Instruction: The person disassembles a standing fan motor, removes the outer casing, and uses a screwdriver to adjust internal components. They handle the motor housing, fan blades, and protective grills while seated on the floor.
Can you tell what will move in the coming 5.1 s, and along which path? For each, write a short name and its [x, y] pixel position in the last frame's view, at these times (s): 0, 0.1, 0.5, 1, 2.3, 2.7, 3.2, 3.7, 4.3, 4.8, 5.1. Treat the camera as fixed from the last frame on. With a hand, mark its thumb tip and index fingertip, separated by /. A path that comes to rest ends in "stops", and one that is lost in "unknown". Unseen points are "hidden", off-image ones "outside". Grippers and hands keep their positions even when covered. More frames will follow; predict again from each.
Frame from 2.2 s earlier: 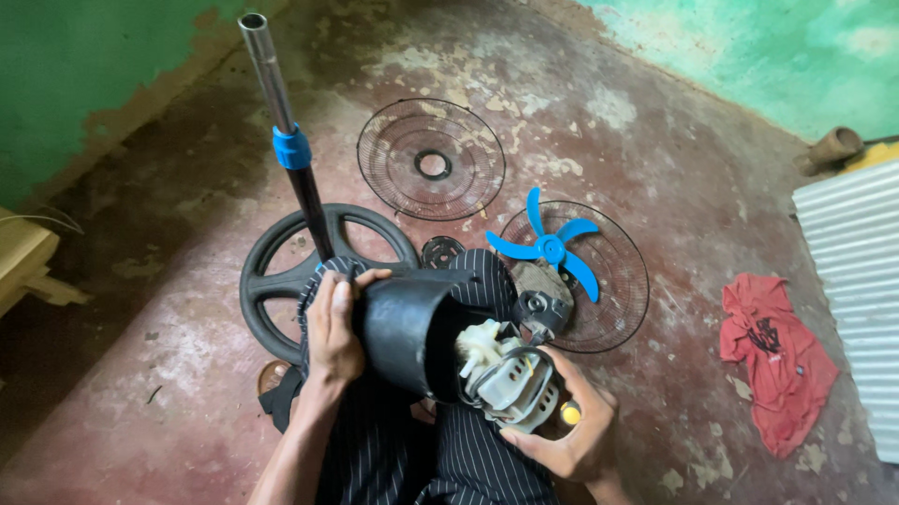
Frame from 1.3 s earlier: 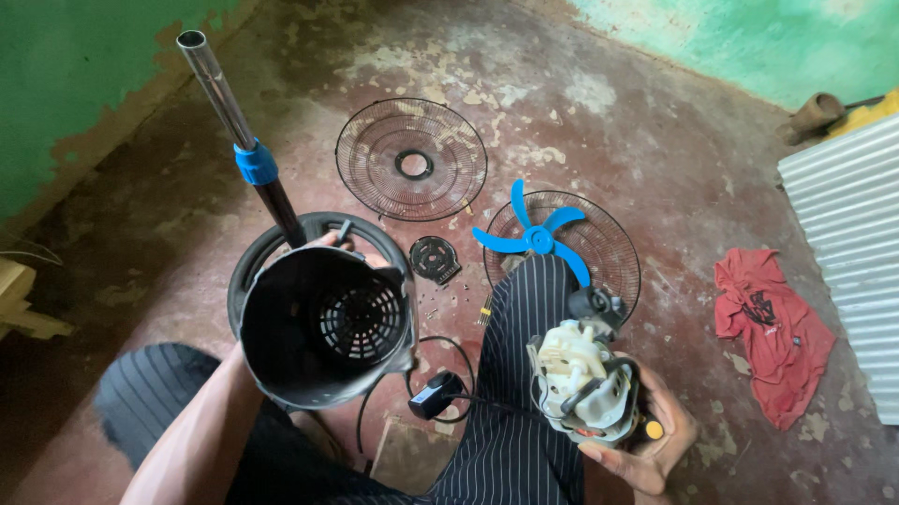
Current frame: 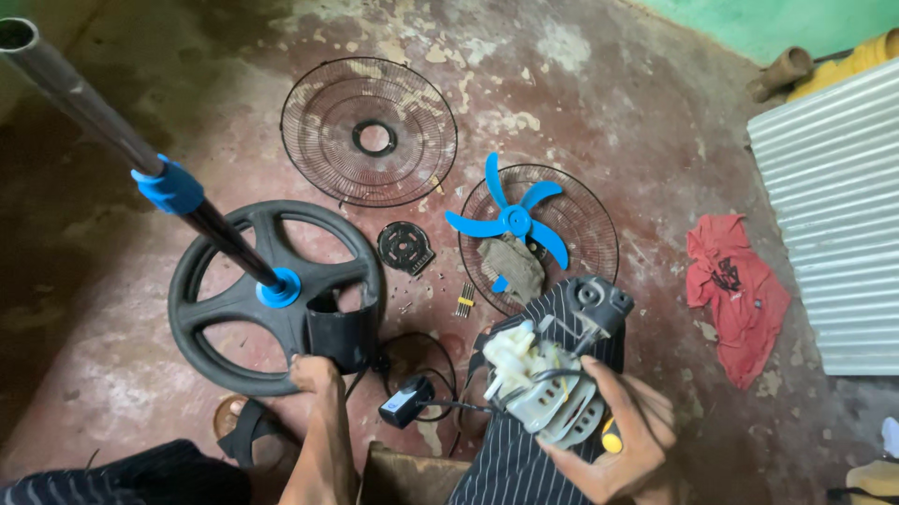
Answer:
fan motor assembly with white gearbox: [548, 376] [543, 378] [522, 381] [529, 367] [496, 419] [486, 417] [503, 395] [490, 431] [455, 463] [477, 478] [495, 476]
yellow and black screwdriver: [612, 433] [607, 430] [591, 435] [593, 412] hidden hidden [567, 453] [577, 470] outside outside outside
left hand: [284, 348]/[301, 353] [273, 358]/[289, 368] [280, 328]/[271, 341] [346, 286]/[360, 287] [412, 326]/[400, 321] [412, 318]/[397, 323] [443, 293]/[436, 307] [469, 458]/[454, 414] [420, 454]/[415, 441] [403, 477]/[443, 418] outside/[452, 424]
right hand: [550, 430]/[591, 359] [548, 431]/[585, 355] [526, 435]/[571, 357] [531, 416]/[570, 339] [539, 423]/[540, 404] [521, 419]/[527, 406] [513, 448]/[542, 381] [510, 481]/[528, 448] outside/[481, 498] outside/[528, 478] outside/[542, 452]

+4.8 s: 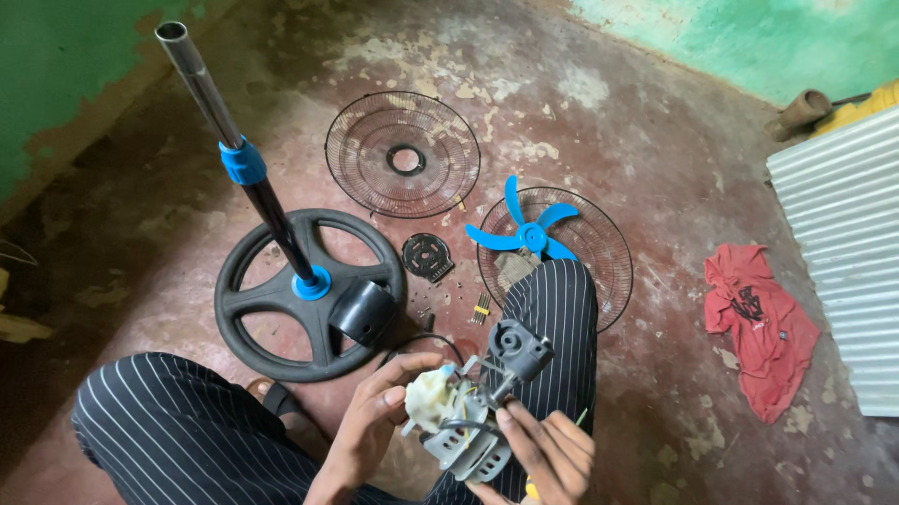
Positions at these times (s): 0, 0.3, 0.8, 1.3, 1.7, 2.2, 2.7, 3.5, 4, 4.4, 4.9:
fan motor assembly with white gearbox: [468, 411] [484, 414] [483, 419] [485, 418] [501, 400] [500, 402] [501, 400] [505, 402] [512, 393] [504, 403] [503, 423]
yellow and black screwdriver: [541, 477] [558, 468] [559, 474] [561, 471] [566, 459] [564, 473] [566, 474] [559, 458] [575, 443] [582, 431] [588, 441]
left hand: [402, 392]/[442, 362] [434, 447]/[449, 367] [432, 456]/[442, 383] [437, 450]/[447, 380] [449, 421]/[432, 372] [447, 410]/[441, 402] [432, 408]/[446, 414] [459, 417]/[446, 411] [455, 415]/[453, 390] [459, 402]/[455, 385] [470, 425]/[464, 412]
right hand: [475, 469]/[512, 411] [500, 481]/[529, 400] [502, 487]/[528, 400] [501, 485]/[529, 400] [508, 466]/[541, 386] [504, 456]/[545, 393] [508, 456]/[546, 395] [516, 457]/[540, 383] [528, 455]/[546, 375] [552, 456]/[530, 372] [575, 474]/[526, 384]

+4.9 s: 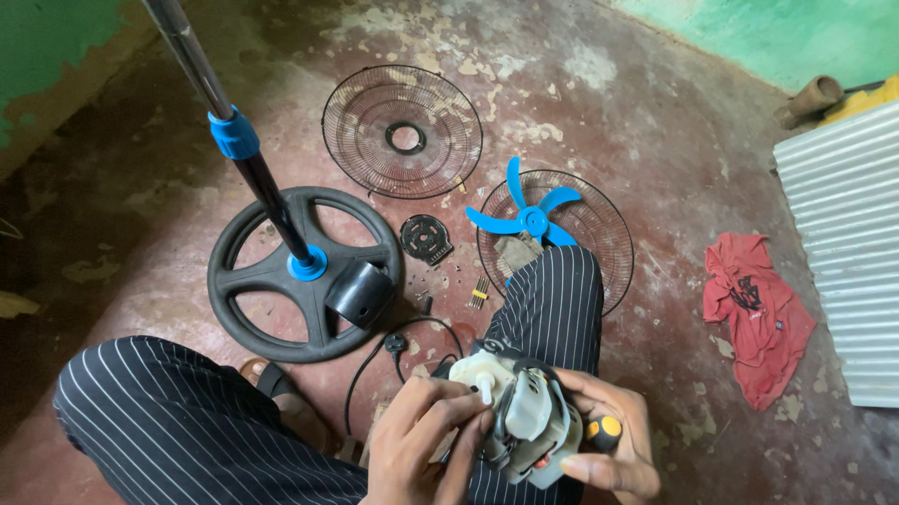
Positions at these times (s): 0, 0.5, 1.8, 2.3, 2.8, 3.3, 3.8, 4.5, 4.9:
fan motor assembly with white gearbox: [517, 414] [520, 422] [463, 401] [447, 436] [476, 455] [474, 459] [472, 460] [472, 462] [485, 476]
yellow and black screwdriver: [603, 432] [614, 448] [536, 494] [611, 382] [577, 397] [568, 409] [566, 410] [561, 418] [562, 423]
left hand: [485, 416]/[479, 404] [478, 439]/[471, 419] [409, 376]/[428, 347] [397, 389]/[436, 364] [424, 413]/[455, 382] [424, 412]/[459, 385] [427, 411]/[461, 388] [429, 413]/[460, 388] [457, 435]/[469, 410]
right hand: [591, 467]/[536, 373] [576, 484]/[555, 378] [466, 473]/[494, 417] [643, 394]/[646, 380] [606, 409]/[621, 388] [580, 421]/[598, 403] [583, 429]/[597, 411] [571, 442]/[589, 437] [572, 437]/[569, 412]

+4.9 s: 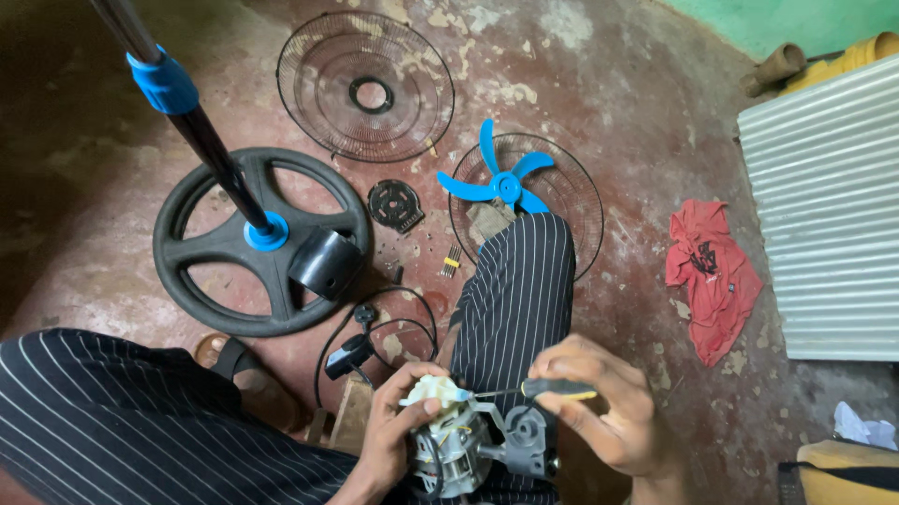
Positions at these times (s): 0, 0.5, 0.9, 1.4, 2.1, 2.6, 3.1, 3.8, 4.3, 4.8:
fan motor assembly with white gearbox: [461, 440] [453, 445] [448, 444] [439, 373] [454, 310] stops
yellow and black screwdriver: [542, 389] [527, 398] [507, 395] [514, 338] [530, 263] [531, 262] [524, 265] [520, 259] [518, 262] [513, 255]
left hand: [433, 402]/[444, 376] [432, 412]/[454, 399] [440, 412]/[450, 401] [421, 348]/[428, 328] [444, 288]/[446, 269] [445, 294]/[447, 274] [444, 295]/[445, 277] [439, 290]/[442, 274] stops
right hand: [551, 401]/[550, 377] [533, 411]/[538, 393] [509, 407]/[518, 390] [514, 347]/[529, 327] [520, 267]/[544, 250] [532, 269]/[555, 249] [520, 270]/[544, 250] [526, 259]/[544, 245] [515, 259]/[535, 251] [512, 255]/[532, 242]

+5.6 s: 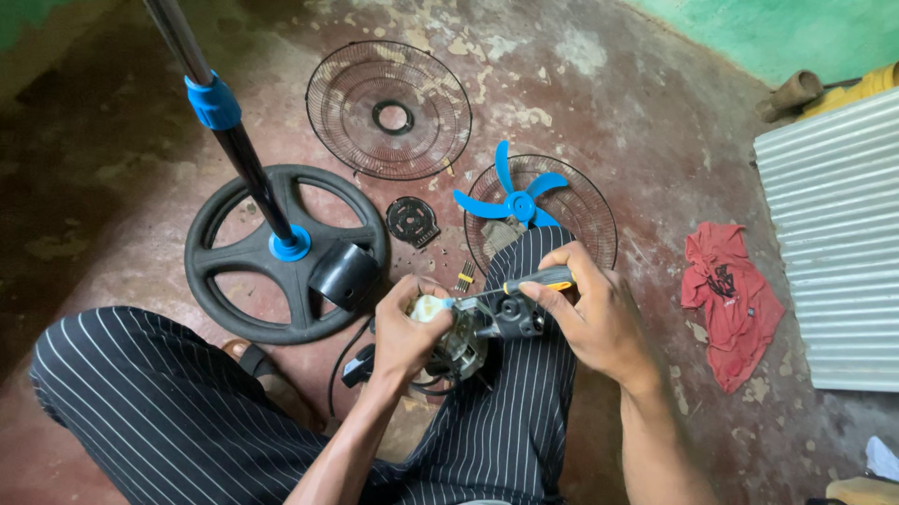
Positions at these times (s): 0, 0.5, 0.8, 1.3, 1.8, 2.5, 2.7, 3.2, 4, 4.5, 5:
right hand: [529, 283]/[548, 271] [522, 272]/[556, 280] [530, 278]/[546, 265] [523, 279]/[549, 280] [525, 289]/[535, 272] [517, 287]/[518, 273] [511, 276]/[522, 258] [513, 278]/[526, 266] [515, 271]/[525, 264] [509, 280]/[516, 262] [509, 262]/[516, 253]

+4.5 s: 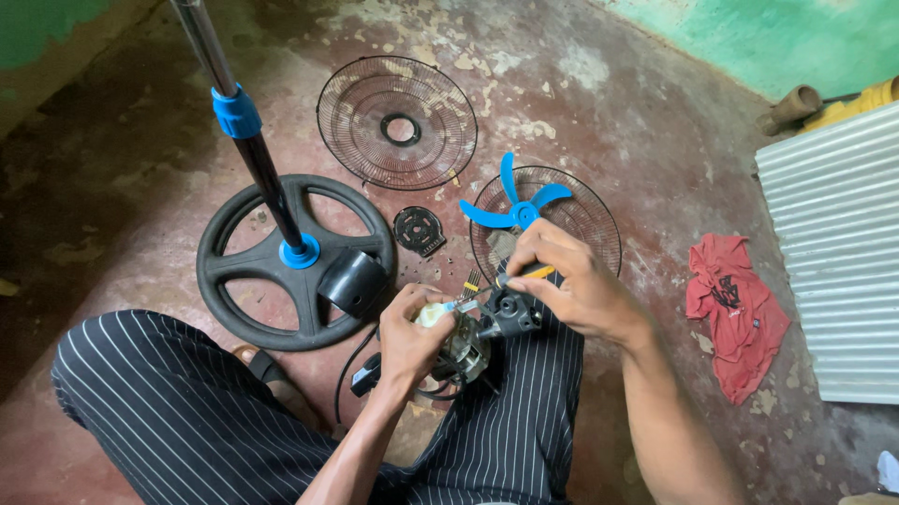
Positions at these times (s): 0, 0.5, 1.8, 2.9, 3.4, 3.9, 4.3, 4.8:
yellow and black screwdriver: [517, 278] [515, 275] [511, 273] [510, 270] [493, 272] [582, 235] hidden hidden
right hand: [512, 284]/[519, 267] [512, 267]/[519, 259] [517, 277]/[517, 269] [510, 274]/[513, 266] [493, 275]/[494, 264] [554, 210]/[539, 195] [451, 308]/[453, 292] [455, 307]/[457, 296]

